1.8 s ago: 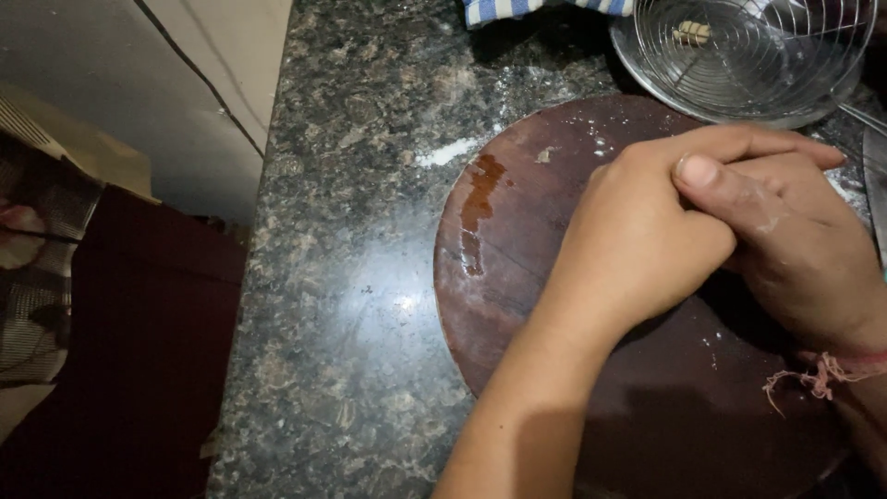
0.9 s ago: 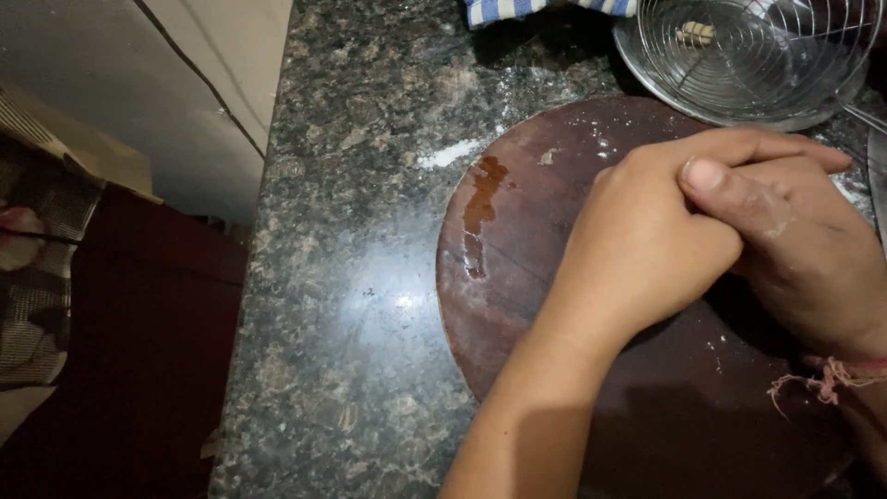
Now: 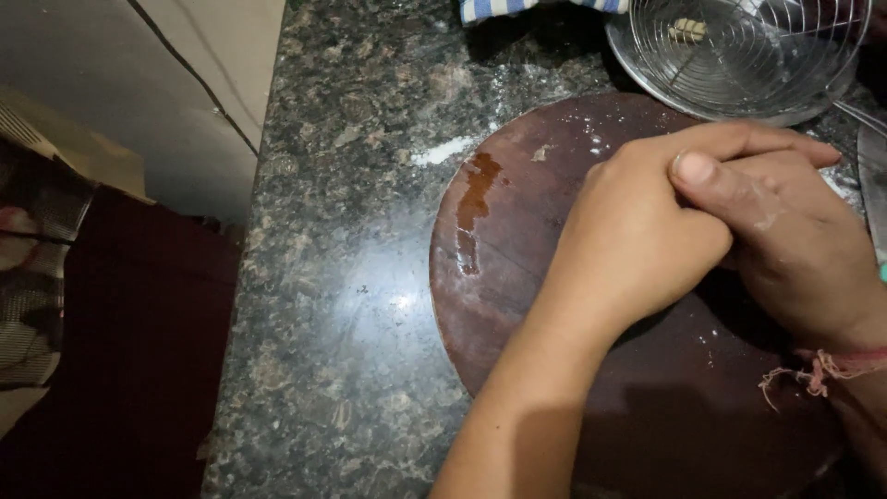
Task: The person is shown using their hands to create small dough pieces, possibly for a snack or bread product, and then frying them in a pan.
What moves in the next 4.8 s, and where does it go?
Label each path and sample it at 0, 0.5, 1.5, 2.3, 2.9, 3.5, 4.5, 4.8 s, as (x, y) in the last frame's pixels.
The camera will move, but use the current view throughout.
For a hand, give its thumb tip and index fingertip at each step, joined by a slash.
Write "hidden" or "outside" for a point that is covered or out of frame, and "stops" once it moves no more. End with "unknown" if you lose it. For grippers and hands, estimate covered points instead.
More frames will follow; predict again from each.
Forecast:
wire skimmer with yellow handle: (740, 42) (740, 42) (740, 42) (740, 42) (740, 42) (740, 42) outside outside
left hand: (715, 219)/(808, 163) (734, 194)/(804, 168) (713, 216)/(804, 155) (772, 170)/(860, 115) (874, 141)/outside (650, 17)/(626, 25) unknown
right hand: (703, 165)/(645, 209) (698, 164)/(654, 225) (700, 167)/(653, 227) (716, 152)/(691, 222) (845, 95)/(773, 171) (867, 78)/outside outside unknown

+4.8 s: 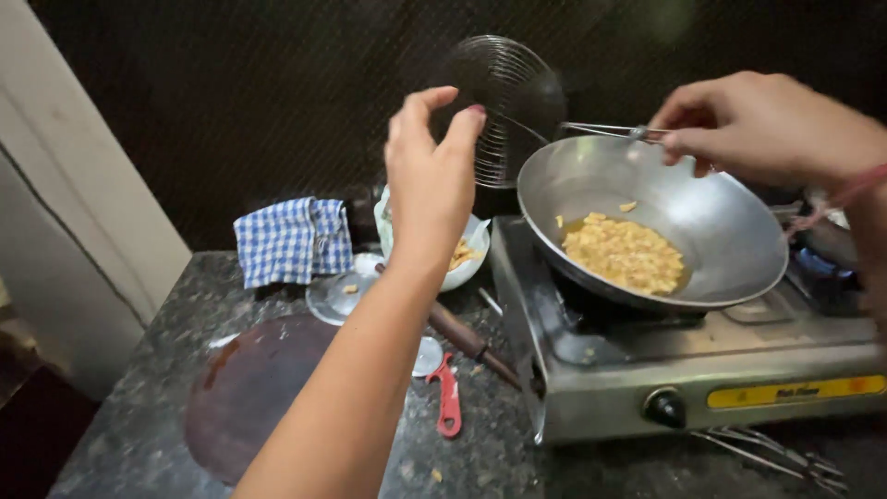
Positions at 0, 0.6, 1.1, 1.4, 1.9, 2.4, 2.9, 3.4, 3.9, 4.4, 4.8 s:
wire skimmer with yellow handle: (502, 114) (628, 180) (663, 131) (654, 155) (612, 166) (626, 172) (657, 180) (651, 135) (689, 116) (628, 167) (605, 179)
left hand: (471, 113)/(448, 96) (500, 63)/(505, 68) (497, 38)/(490, 58) (493, 37)/(483, 60) (509, 24)/(505, 41) (526, 21)/(511, 50) (528, 10)/(523, 34) (539, 2)/(527, 39) outside/(540, 32) outside/(540, 27) outside/(532, 29)
right hand: (659, 143)/(659, 140) (781, 117)/(777, 117) (773, 11)/(803, 16) (761, 44)/(783, 33) (769, 30)/(750, 46) outside/(814, 1) (801, 23)/(793, 26) outside outside (760, 40)/(757, 50) (762, 54)/(758, 49)

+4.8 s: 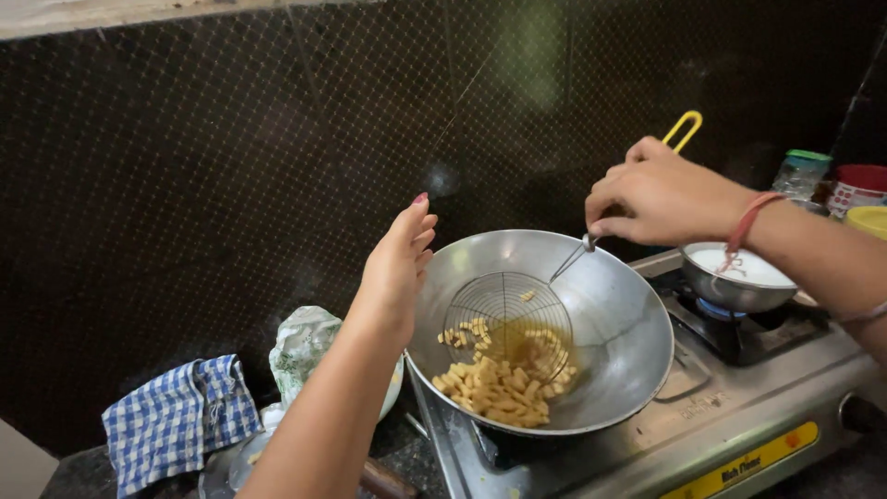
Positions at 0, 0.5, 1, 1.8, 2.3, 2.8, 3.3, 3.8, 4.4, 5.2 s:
wire skimmer with yellow handle: (510, 330) (570, 310) (556, 329) (582, 249) (522, 329) (510, 308) (535, 297) (536, 328) (530, 239) (506, 310)
left hand: (418, 206)/(432, 219) (421, 204)/(428, 219) (424, 212)/(434, 225) (423, 215)/(432, 227) (416, 218)/(426, 230) (406, 213)/(416, 225) (406, 215)/(418, 226) (402, 215)/(414, 228) (403, 222)/(415, 231) (400, 223)/(411, 233)
right hand: (595, 236)/(594, 231) (677, 194)/(672, 192) (643, 223)/(626, 218) (658, 167)/(671, 173) (608, 259)/(612, 258) (611, 239)/(613, 232) (648, 202)/(652, 198) (630, 232)/(624, 226) (635, 179)/(644, 178) (607, 256)/(608, 257)

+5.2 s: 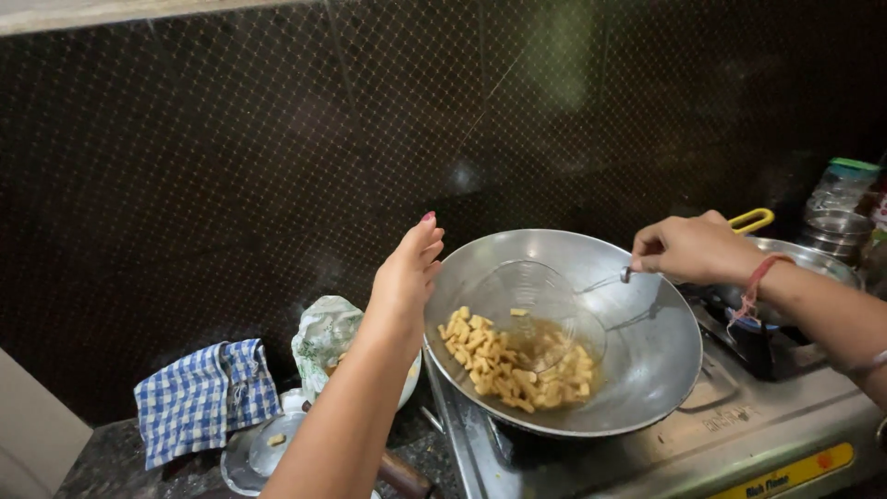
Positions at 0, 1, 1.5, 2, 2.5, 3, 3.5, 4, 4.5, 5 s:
wire skimmer with yellow handle: (529, 316) (559, 321) (584, 238) (547, 323) (551, 316) (552, 328) (545, 327) (552, 314) (551, 293) (550, 303)
left hand: (427, 223)/(437, 233) (420, 222)/(434, 232) (415, 220)/(432, 232) (414, 222)/(431, 235) (412, 223)/(429, 233) (416, 224)/(432, 235) (414, 224)/(429, 235) (411, 221)/(429, 231) (404, 220)/(424, 230) (402, 223)/(423, 229)
right hand: (639, 267)/(640, 267) (667, 240)/(669, 234) (707, 190)/(699, 190) (657, 282)/(661, 282) (674, 248)/(675, 241) (671, 255)/(676, 250) (665, 268)/(672, 267) (670, 253)/(669, 248) (662, 245)/(660, 241) (677, 246)/(679, 247)

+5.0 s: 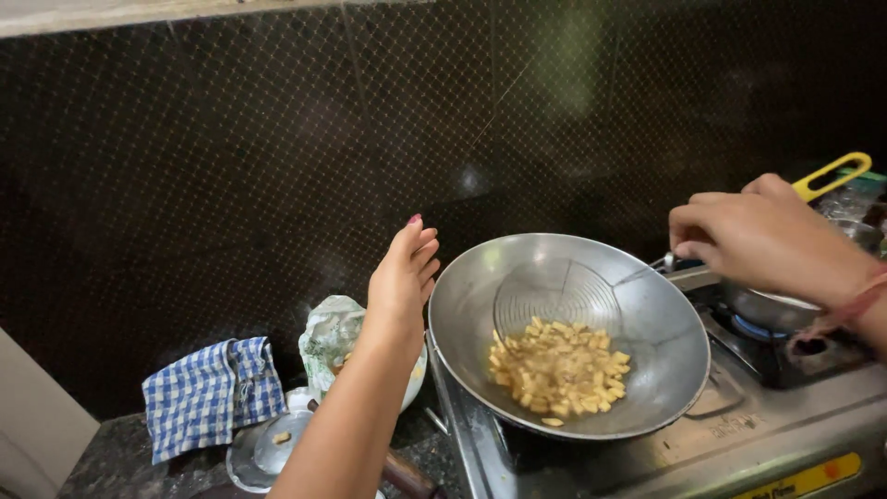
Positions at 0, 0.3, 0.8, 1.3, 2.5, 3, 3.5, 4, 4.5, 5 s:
wire skimmer with yellow handle: (557, 308) (582, 270) (550, 302) (563, 285) (565, 276) (602, 241) (480, 206) (340, 419) (256, 445) outside
left hand: (413, 225)/(432, 232) (414, 224)/(433, 233) (413, 224)/(432, 233) (413, 222)/(429, 232) (395, 219)/(418, 227) (357, 240)/(382, 245) (293, 279)/(328, 281) (216, 368)/(240, 361) outside/(266, 479) outside
right hand: (686, 254)/(688, 255) (704, 227)/(713, 224) (686, 255)/(688, 248) (681, 242)/(691, 240) (699, 220)/(700, 215) (741, 240)/(749, 239) (577, 265)/(580, 284) (413, 417)/(427, 411) (355, 465)/(369, 445) outside

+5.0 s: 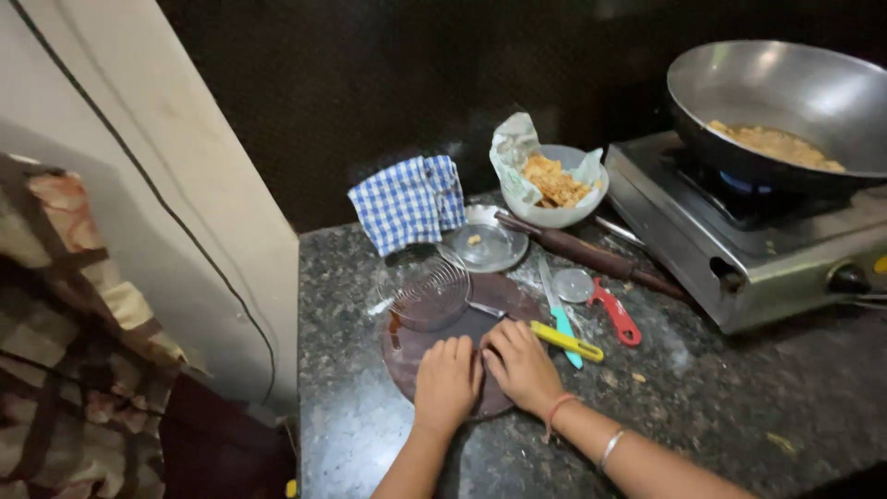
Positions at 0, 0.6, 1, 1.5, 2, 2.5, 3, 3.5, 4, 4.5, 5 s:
left hand: (481, 358)/(468, 355) (464, 380)/(453, 382) (464, 401)/(446, 402) (463, 437)/(446, 429) (463, 433)/(448, 417) (463, 436)/(447, 419) (465, 435)/(444, 419) (465, 436)/(444, 419) (460, 435)/(446, 420) (460, 431)/(446, 418) (462, 430)/(446, 426)
right hand: (486, 355)/(489, 346) (474, 395)/(476, 381) (465, 421)/(461, 392) (465, 459)/(461, 430) (476, 446)/(471, 430) (474, 445)/(472, 433) (477, 442)/(471, 432) (476, 449)/(471, 433) (473, 454)/(466, 433) (473, 456)/(467, 431) (474, 455)/(472, 425)

